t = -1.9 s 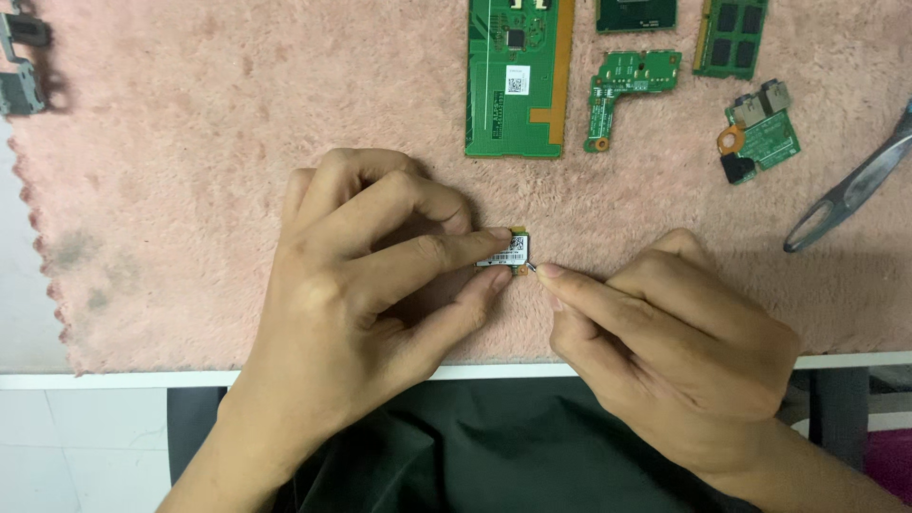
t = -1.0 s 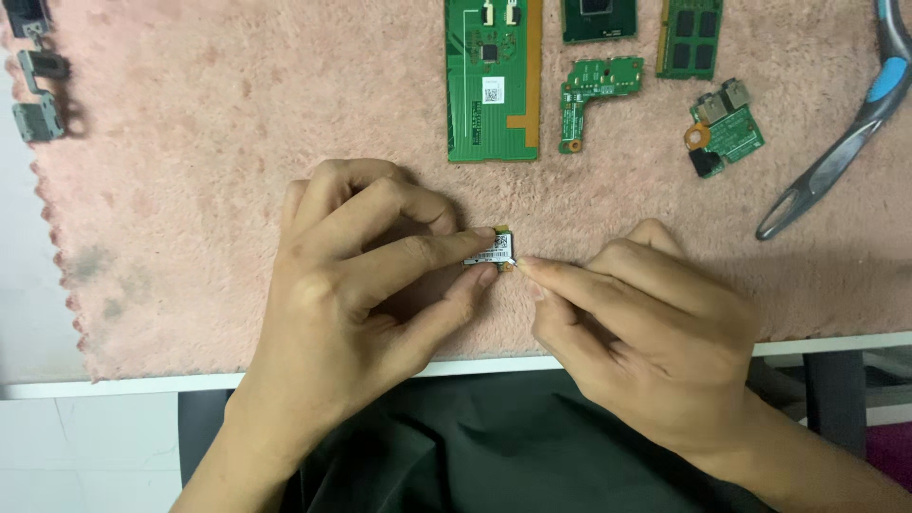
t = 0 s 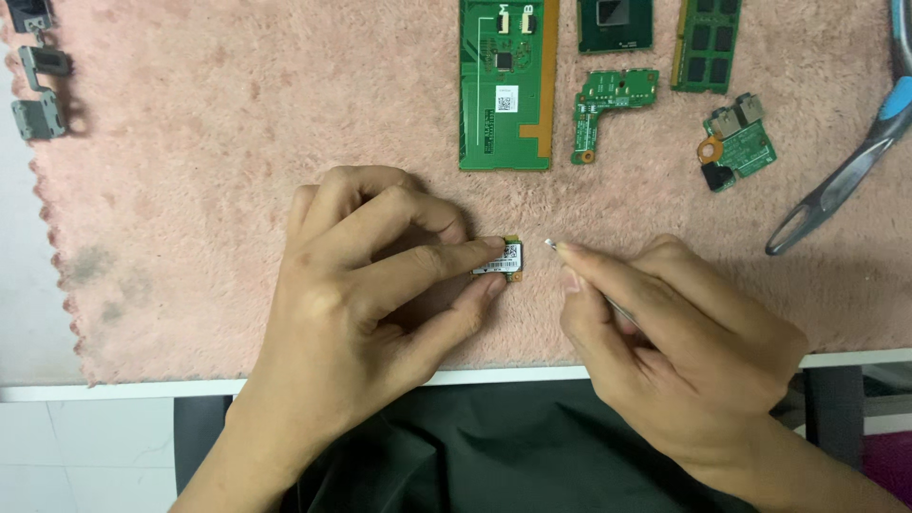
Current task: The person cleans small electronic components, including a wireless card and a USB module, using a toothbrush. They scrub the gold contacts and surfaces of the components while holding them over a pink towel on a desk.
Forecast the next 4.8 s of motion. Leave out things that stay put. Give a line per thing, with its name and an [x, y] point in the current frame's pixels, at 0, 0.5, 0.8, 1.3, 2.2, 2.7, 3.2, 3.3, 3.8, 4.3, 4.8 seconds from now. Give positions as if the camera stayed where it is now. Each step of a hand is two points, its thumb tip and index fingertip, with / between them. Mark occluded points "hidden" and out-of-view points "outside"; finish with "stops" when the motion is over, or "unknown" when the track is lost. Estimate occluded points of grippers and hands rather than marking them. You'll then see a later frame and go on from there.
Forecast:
small wireless card: [502, 258] [501, 256] [495, 260] [484, 266] [500, 255] [505, 261] [495, 262] [493, 262] [491, 266] [492, 269] [489, 316]
thin metal pry tool: [616, 308] [607, 297] [624, 304] [592, 311] [586, 305] [595, 312] [589, 313] [589, 315] [589, 312] [599, 315] [646, 291]
white label sticker: [503, 259] [503, 258] [496, 261] [485, 263] [501, 255] [504, 260] [497, 260] [495, 261] [495, 262] [493, 263] [489, 313]
left hand: [500, 281]/[498, 256] [498, 281]/[493, 257] [502, 285]/[484, 260] [498, 291]/[486, 243] [493, 285]/[493, 262] [500, 285]/[498, 263] [500, 288]/[488, 271] [499, 285]/[486, 271] [496, 286]/[490, 265] [492, 295]/[494, 260] [241, 253]/[323, 143]
right hand: [609, 251]/[563, 246] [604, 243]/[558, 234] [607, 253]/[569, 250] [575, 264]/[546, 275] [550, 261]/[537, 266] [559, 261]/[538, 259] [556, 262]/[534, 263] [562, 258]/[534, 262] [568, 261]/[534, 267] [554, 265]/[536, 257] [746, 197]/[715, 197]

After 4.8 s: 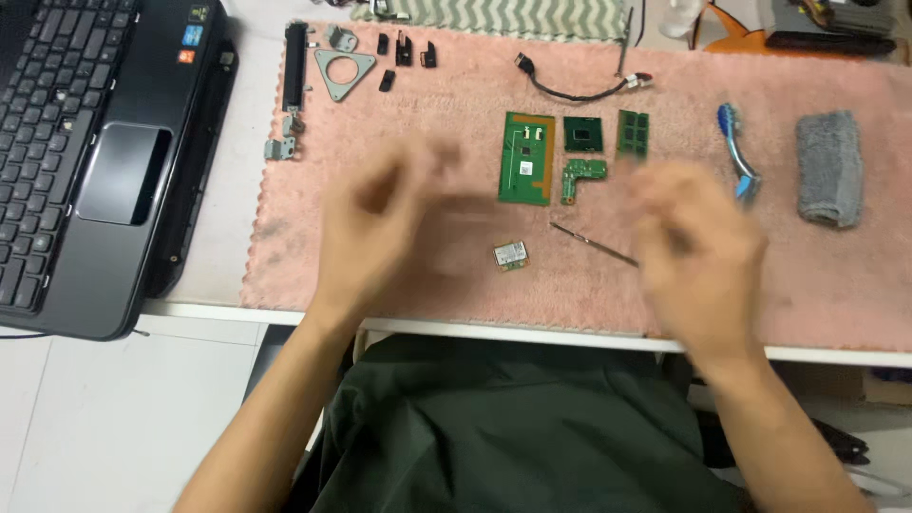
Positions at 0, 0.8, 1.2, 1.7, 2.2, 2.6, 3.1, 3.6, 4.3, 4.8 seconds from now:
small wireless card: [510, 255] [510, 255] [510, 255] [516, 246] [521, 229] [517, 222] [529, 224] [537, 224] [543, 212] [541, 230]
thin metal pry tool: [596, 244] [596, 244] [596, 244] [596, 231] [600, 225] [607, 209] [575, 228] [595, 231] [604, 245] [599, 270]
white label sticker: [510, 254] [510, 254] [510, 254] [516, 246] [522, 229] [516, 221] [526, 222] [536, 223] [543, 211] [540, 230]
left hand: [437, 161]/[460, 143] [354, 96]/[379, 210] [390, 108]/[394, 204] [524, 261]/[542, 229] [533, 245]/[537, 221] [534, 234]/[533, 221] [534, 229]/[542, 221] [544, 232]/[537, 189] [542, 222]/[546, 219] [536, 243]/[536, 238]
right hand: [639, 199]/[625, 200] [798, 126]/[701, 246] [739, 132]/[685, 247] [591, 253]/[589, 228] [605, 237]/[600, 229] [603, 227]/[586, 205] [538, 248]/[546, 229] [556, 243]/[551, 222] [550, 246]/[551, 229] [543, 253]/[549, 243]

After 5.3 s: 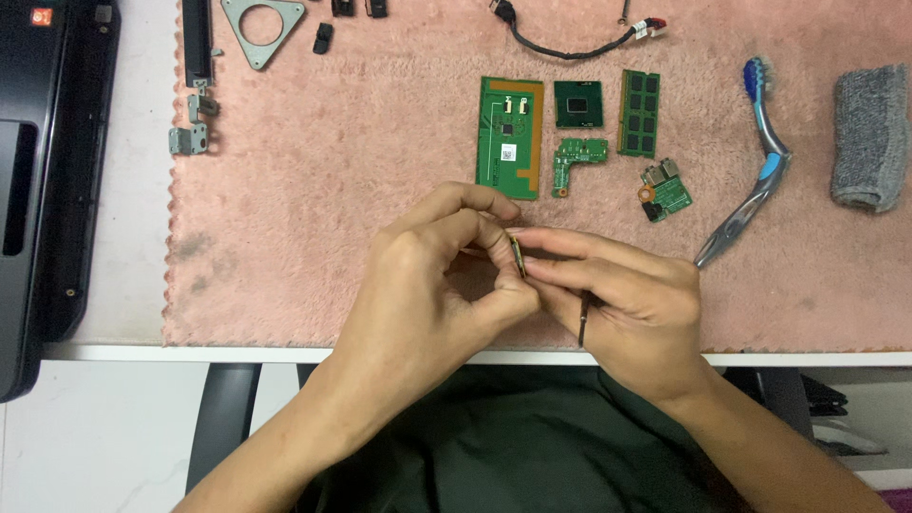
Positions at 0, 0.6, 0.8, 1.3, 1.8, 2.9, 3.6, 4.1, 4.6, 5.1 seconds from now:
small wireless card: [517, 256] [522, 251] [525, 250] [534, 238] [529, 244] [535, 254] [535, 255] [542, 269] [530, 259] [528, 263]
thin metal pry tool: [584, 311] [600, 307] [609, 290] [616, 297] [610, 305] [638, 274] [593, 284] [583, 304] [597, 300] [590, 291]
white label sticker: [524, 249] [525, 251] [525, 251] hidden hidden [533, 254] hidden hidden [531, 263] [528, 270]
left hand: [517, 270]/[510, 274] [524, 282]/[510, 276] [529, 271]/[514, 270] [541, 260]/[544, 254] [533, 266]/[541, 263] [539, 277]/[536, 229] [533, 273]/[538, 253] [541, 292]/[543, 288] [521, 282]/[528, 267] [522, 289]/[527, 277]
right hand: [521, 280]/[520, 263] [526, 278]/[526, 258] [537, 269]/[538, 257] [548, 261]/[543, 255] [542, 266]/[541, 267] [554, 257]/[554, 228] [549, 255]/[552, 248] [550, 278]/[558, 273] [549, 273]/[552, 262] [539, 271]/[543, 259]

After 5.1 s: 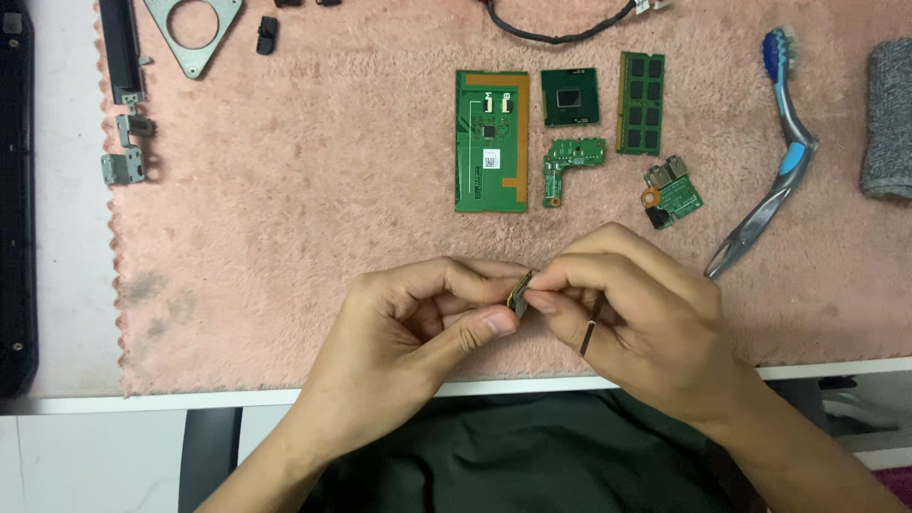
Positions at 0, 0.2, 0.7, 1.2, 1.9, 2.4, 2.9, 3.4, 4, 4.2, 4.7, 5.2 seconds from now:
small wireless card: [520, 292] [523, 300] [521, 294] [518, 298] [493, 264] [502, 273] [494, 276] [489, 278] [488, 282] [467, 262] [476, 271] [481, 279]
thin metal pry tool: [591, 322] [599, 334] [607, 329] [593, 338] [648, 376] [605, 344] [558, 343] [544, 347] [570, 380] [576, 427] [653, 268] [663, 267]
white label sticker: [520, 301] [524, 306] [522, 301] [520, 306] [490, 264] [502, 274] [497, 282] [492, 293] [503, 322] [514, 386] hidden hidden
left hand: [513, 327]/[518, 310] [516, 331]/[522, 312] [511, 324]/[513, 304] [513, 328]/[519, 307] [468, 270]/[478, 256] [484, 296]/[490, 283] [494, 309]/[503, 238] [478, 300]/[505, 247] [469, 301]/[499, 249] [449, 284]/[484, 231] [456, 299]/[481, 194] [470, 305]/[489, 200]
right hand: [533, 299]/[537, 285] [539, 305]/[542, 292] [537, 299]/[538, 278] [535, 302]/[539, 288] [547, 329]/[547, 305] [517, 278]/[519, 251] [519, 284]/[515, 268] [514, 299]/[513, 282] [531, 333]/[521, 321] [535, 377]/[534, 372] [593, 274]/[597, 269] [552, 283]/[586, 274]

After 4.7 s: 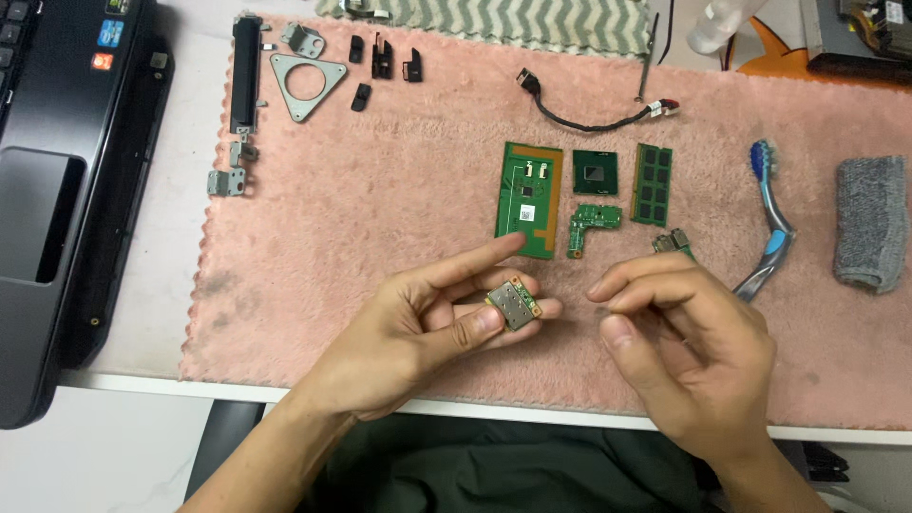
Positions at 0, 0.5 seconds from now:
right hand: [612, 317]/[615, 313] [574, 323]/[605, 318]

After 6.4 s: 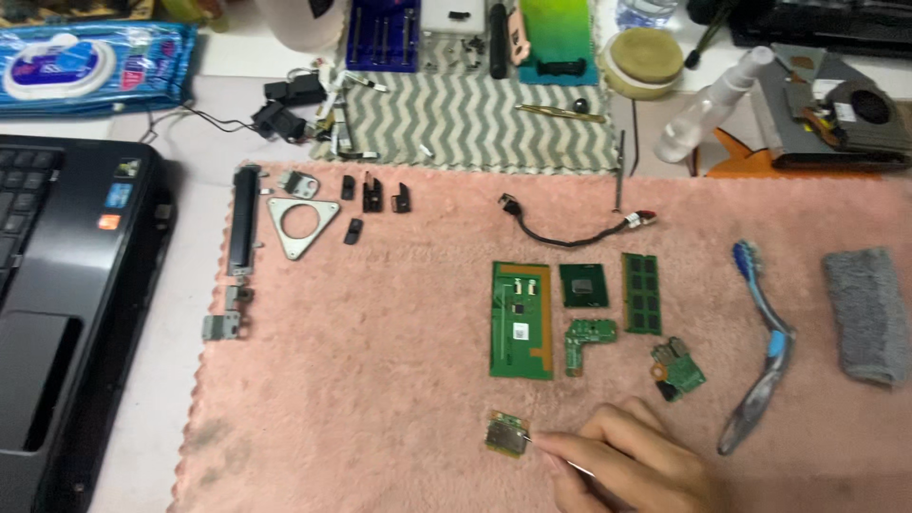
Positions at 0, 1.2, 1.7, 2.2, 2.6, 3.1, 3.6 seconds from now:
thin metal pry tool: [577, 466] [575, 462] [572, 455] [572, 460] [574, 466] [575, 466] [527, 439]
right hand: [555, 450]/[534, 435] [548, 443]/[515, 425] [575, 444]/[534, 411] [559, 445]/[534, 430] [555, 443]/[537, 430] [559, 440]/[535, 433] [560, 433]/[532, 432]

